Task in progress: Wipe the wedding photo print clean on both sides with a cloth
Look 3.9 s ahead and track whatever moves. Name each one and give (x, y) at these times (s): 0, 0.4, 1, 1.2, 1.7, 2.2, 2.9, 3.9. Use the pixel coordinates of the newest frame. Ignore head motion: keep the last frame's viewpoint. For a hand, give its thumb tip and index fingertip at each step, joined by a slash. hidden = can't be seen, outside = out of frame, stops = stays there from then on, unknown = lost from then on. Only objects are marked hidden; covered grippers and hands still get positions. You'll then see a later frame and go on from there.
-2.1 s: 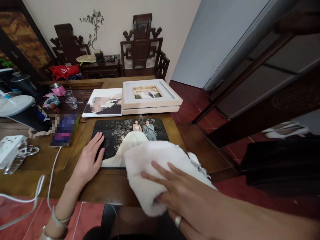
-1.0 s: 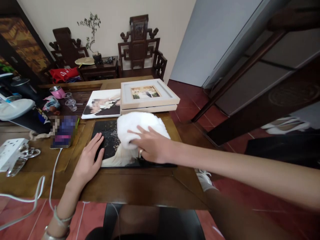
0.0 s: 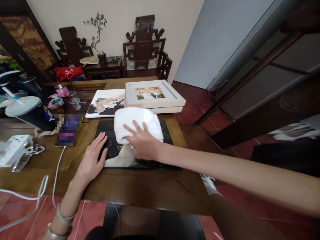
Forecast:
white fluffy cloth: (138, 125) (136, 176) (132, 139) (137, 169) (124, 130) (133, 132) (150, 122) (144, 161)
right hand: (132, 145)/(124, 137) (130, 220)/(120, 208) (123, 164)/(116, 154) (128, 206)/(123, 194) (114, 153)/(110, 146) (126, 142)/(125, 147) (149, 135)/(140, 135) (150, 198)/(135, 187)

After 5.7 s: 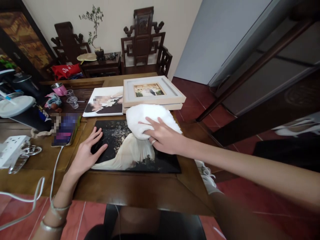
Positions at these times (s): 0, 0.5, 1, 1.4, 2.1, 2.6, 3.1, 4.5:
white fluffy cloth: (152, 123) (145, 162) (157, 144) (154, 128) (152, 138) (159, 150) (141, 125) (129, 123)
left hand: (108, 146)/(105, 132) (107, 144)/(104, 131) (107, 144)/(104, 130) (107, 144)/(105, 131) (106, 143)/(104, 131) (106, 143)/(104, 130) (103, 142)/(104, 130) (100, 140)/(102, 128)
right hand: (152, 139)/(141, 136) (147, 196)/(133, 189) (156, 180)/(145, 169) (154, 142)/(143, 140) (153, 153)/(145, 154) (160, 186)/(147, 177) (136, 145)/(127, 138) (117, 139)/(115, 136)

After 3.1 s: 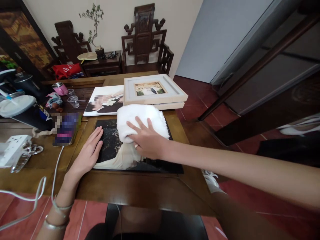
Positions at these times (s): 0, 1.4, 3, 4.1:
white fluffy cloth: (142, 124) (130, 123) outside (177, 133)
dark wedding photo print with white back and stand: (134, 145) (134, 145) (132, 68) hidden
left hand: (103, 142)/(105, 130) (101, 140)/(103, 128) (111, 152)/(124, 150) unknown
right hand: (137, 144)/(128, 138) (118, 139)/(115, 136) (141, 78)/(130, 55) (163, 152)/(159, 152)

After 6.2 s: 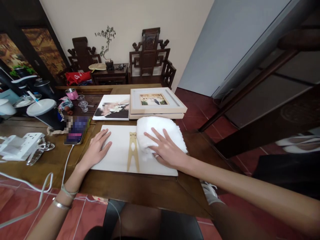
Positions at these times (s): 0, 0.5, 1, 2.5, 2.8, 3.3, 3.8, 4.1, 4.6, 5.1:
white fluffy cloth: (159, 135) (160, 135) (164, 146) (166, 148) (153, 146) (145, 134) (138, 148) (131, 131) (133, 146) (120, 157)
right hand: (157, 152)/(149, 150) (158, 153)/(148, 151) (164, 166)/(147, 164) (164, 160)/(146, 154) (150, 171)/(133, 162) (138, 150)/(127, 145) (131, 169)/(118, 168) (122, 144)/(115, 140) (123, 158)/(115, 155) (115, 177)/(109, 175)

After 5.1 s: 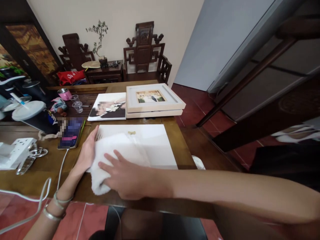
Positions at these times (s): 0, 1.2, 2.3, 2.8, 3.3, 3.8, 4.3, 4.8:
white fluffy cloth: (118, 160) (166, 162) (161, 137) (168, 166) (159, 127) (165, 168) (147, 155) (133, 131)
left hand: (92, 135)/(100, 127) (108, 143)/(109, 132) stops
right hand: (113, 183)/(107, 181) (167, 192)/(150, 186) (163, 144)/(148, 144) (172, 194)/(153, 190) (158, 134)/(145, 133) (171, 189)/(156, 194) (137, 184)/(125, 174) (125, 147)/(118, 143)

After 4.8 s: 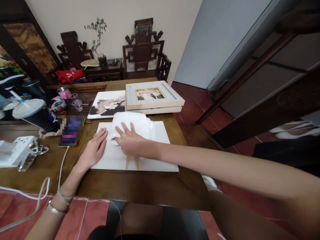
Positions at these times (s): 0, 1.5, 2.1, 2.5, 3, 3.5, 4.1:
white fluffy cloth: (133, 128) (123, 126) (157, 127) (170, 171) (157, 127) (161, 144) (169, 157)
right hand: (125, 144)/(118, 139) (114, 130)/(110, 135) (151, 126)/(140, 126) (171, 202)/(154, 197) (157, 144)/(147, 142) (172, 154)/(157, 162) (173, 184)/(155, 181)

